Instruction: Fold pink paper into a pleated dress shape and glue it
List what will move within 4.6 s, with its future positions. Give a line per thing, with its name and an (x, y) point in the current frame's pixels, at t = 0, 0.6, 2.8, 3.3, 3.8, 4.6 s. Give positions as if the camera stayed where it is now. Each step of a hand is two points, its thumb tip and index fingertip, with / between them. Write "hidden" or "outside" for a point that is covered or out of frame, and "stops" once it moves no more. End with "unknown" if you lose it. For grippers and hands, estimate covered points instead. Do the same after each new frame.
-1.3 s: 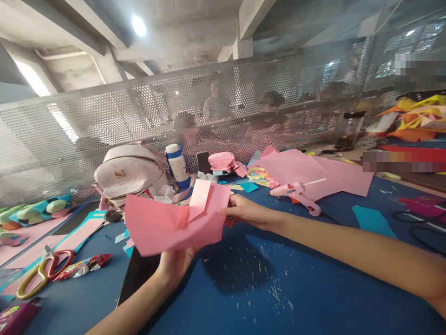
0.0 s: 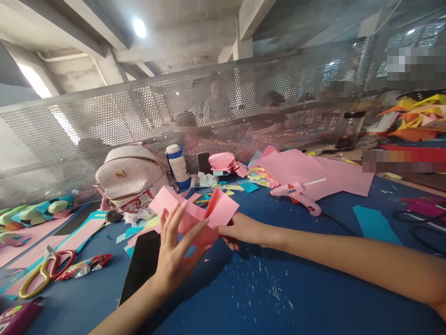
folded pink paper: (195, 214) (198, 222) (206, 256) (193, 259) (180, 222) (213, 217)
left hand: (205, 240)/(207, 221) (213, 242)/(217, 244) unknown
right hand: (216, 232)/(222, 236) (214, 237)/(215, 239) (213, 210)/(210, 212) (214, 205)/(217, 196) (220, 235)/(211, 231) (218, 214)/(211, 212)

